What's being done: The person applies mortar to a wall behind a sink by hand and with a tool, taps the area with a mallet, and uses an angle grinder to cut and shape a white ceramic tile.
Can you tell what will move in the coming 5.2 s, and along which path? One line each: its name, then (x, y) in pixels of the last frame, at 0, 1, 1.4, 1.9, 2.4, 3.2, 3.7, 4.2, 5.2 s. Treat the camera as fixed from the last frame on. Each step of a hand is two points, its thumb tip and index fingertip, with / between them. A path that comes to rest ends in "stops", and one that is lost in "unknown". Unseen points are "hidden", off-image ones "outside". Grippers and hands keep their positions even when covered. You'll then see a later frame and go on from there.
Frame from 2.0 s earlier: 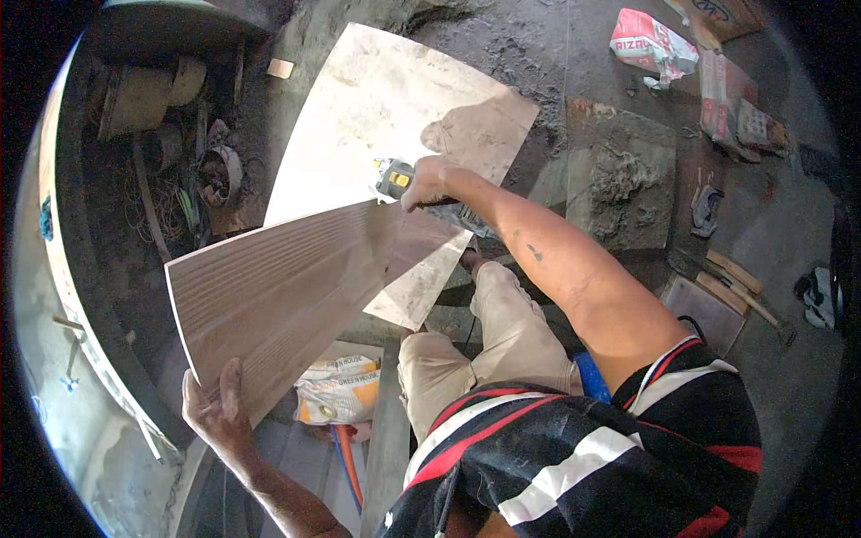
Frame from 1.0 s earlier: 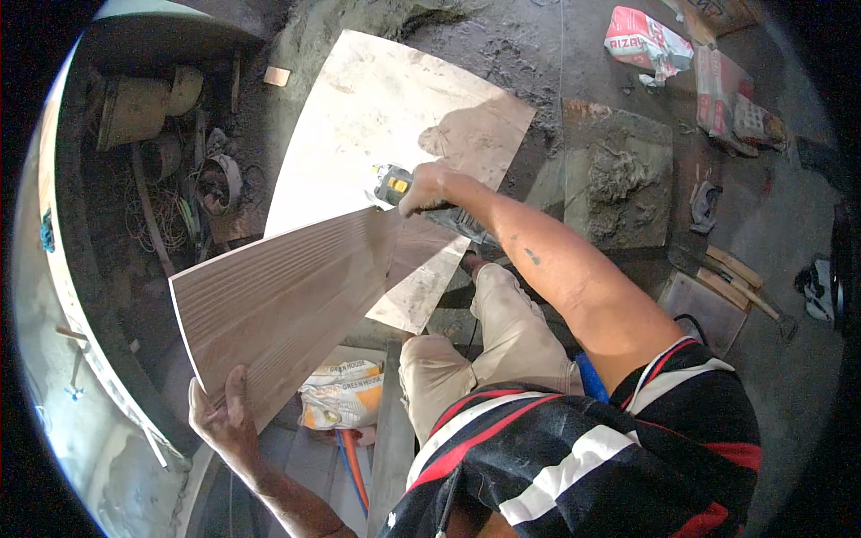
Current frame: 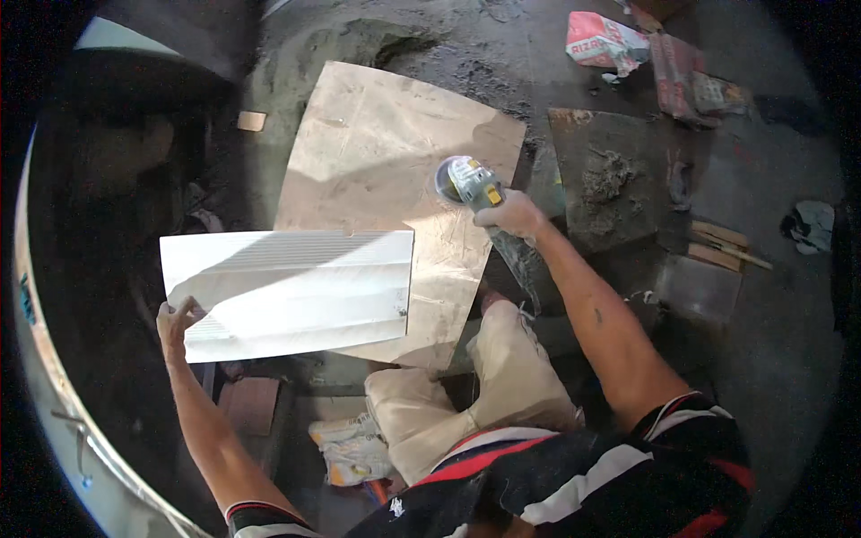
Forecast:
white ribbed ceramic tile: (292, 292) (331, 284) (296, 302) (286, 333) (291, 342) (295, 355) (295, 360) (296, 363) (300, 317)
grey and yellow angle grinder: (494, 214) (459, 227) (454, 232) (454, 241) (446, 249) (439, 241) (440, 244) (441, 240) (401, 230)
left hand: (193, 310)/(186, 303) (230, 273)/(236, 282) (185, 324)/(183, 310) (173, 382)/(187, 407) (180, 392)/(194, 422) (198, 418)/(210, 428) (197, 422)/(212, 434) (196, 425)/(211, 437) (203, 356)/(198, 348)
right hand: (479, 222)/(485, 214) (442, 226)/(452, 219) (431, 234)/(439, 224) (433, 252)/(450, 241) (426, 261)/(441, 239) (426, 254)/(439, 233) (426, 256)/(436, 233) (424, 256)/(439, 233) (383, 243)/(399, 236)

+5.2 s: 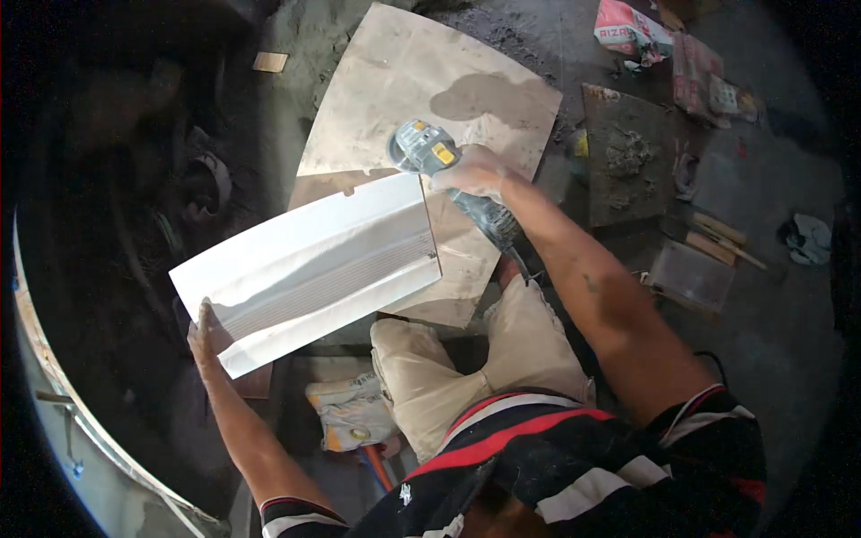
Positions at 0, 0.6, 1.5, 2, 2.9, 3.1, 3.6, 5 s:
white ribbed ceramic tile: (315, 269) (312, 295) (362, 225) (372, 221) (344, 281) (347, 292) (351, 310) (353, 319)
grey and yellow angle grinder: (455, 176) (421, 165) (512, 162) (513, 156) (524, 163) (524, 167) (518, 174) (519, 175)
left hand: (207, 312)/(200, 304) (210, 356)/(214, 351) (248, 241)/(256, 250) (252, 234)/(254, 241) (197, 359)/(217, 362) (198, 374)/(221, 377) (205, 389)/(236, 403) (207, 399)/(237, 412)
right hand: (438, 187)/(449, 183) (399, 179)/(419, 174) (502, 163)/(504, 159) (501, 155)/(503, 152) (504, 171)/(509, 163) (506, 177)/(522, 151) (502, 188)/(512, 165) (503, 193)/(507, 143)

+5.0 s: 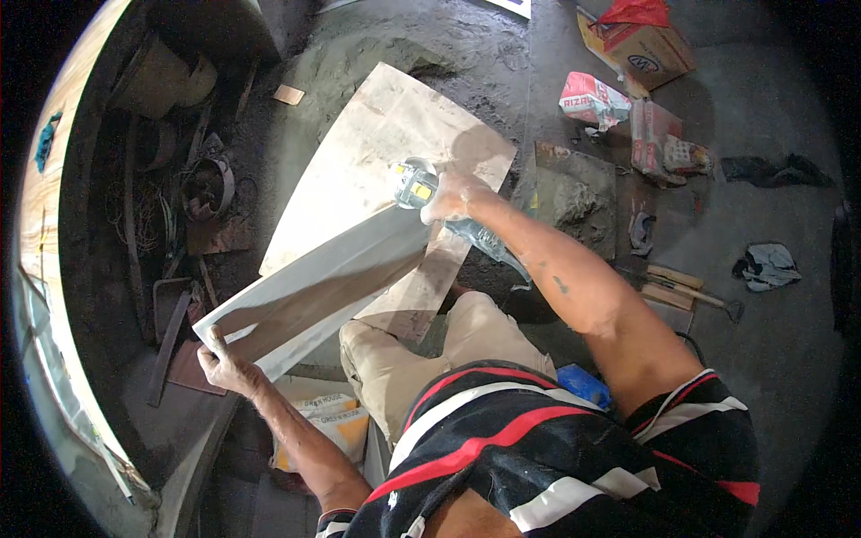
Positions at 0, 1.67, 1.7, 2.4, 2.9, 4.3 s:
white ribbed ceramic tile: (323, 289) (331, 240) (334, 240) (352, 236) (355, 219) (345, 228)
grey and yellow angle grinder: (445, 210) (480, 196) (479, 197) (472, 200) (469, 191) (482, 198)
left hand: (207, 326)/(225, 346) (219, 224)/(226, 241) (222, 222)/(230, 238) (254, 224)/(238, 233) (492, 236)/(480, 223) (265, 248)/(263, 252)
right hand: (430, 219)/(442, 189) (468, 199)/(473, 194) (467, 198)/(472, 196) (462, 198)/(464, 194) (476, 190)/(466, 196) (480, 199)/(477, 200)

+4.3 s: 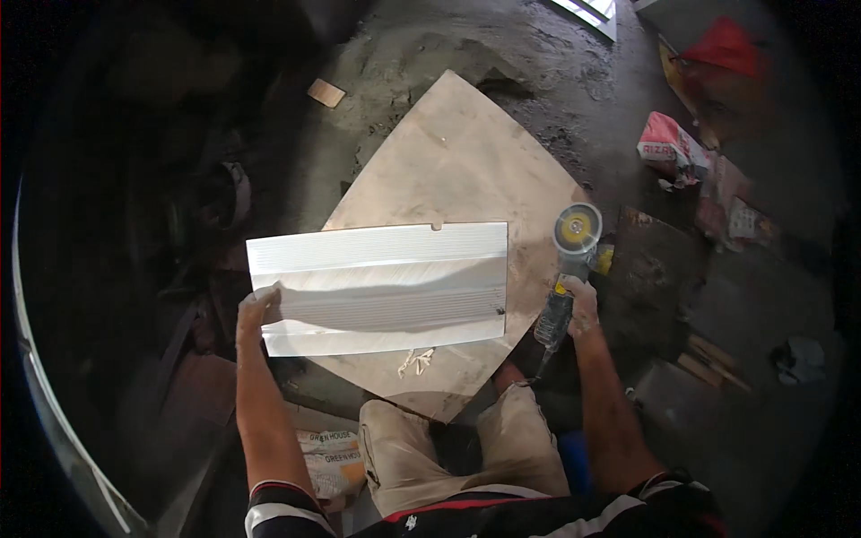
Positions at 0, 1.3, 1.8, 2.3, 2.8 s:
white ribbed ceramic tile: (382, 288) (277, 435) (275, 408) (270, 403) (265, 401)
grey and yellow angle grinder: (566, 276) (507, 246) (495, 232) (491, 244) (490, 245)
left hand: (274, 290)/(273, 290) (209, 521)/(184, 497) (200, 514)/(180, 491) (196, 511)/(167, 485) (198, 518)/(179, 500)
right hand: (565, 278)/(559, 276) (495, 248)/(514, 241) (482, 247)/(513, 228) (483, 247)/(493, 241) (484, 251)/(496, 252)

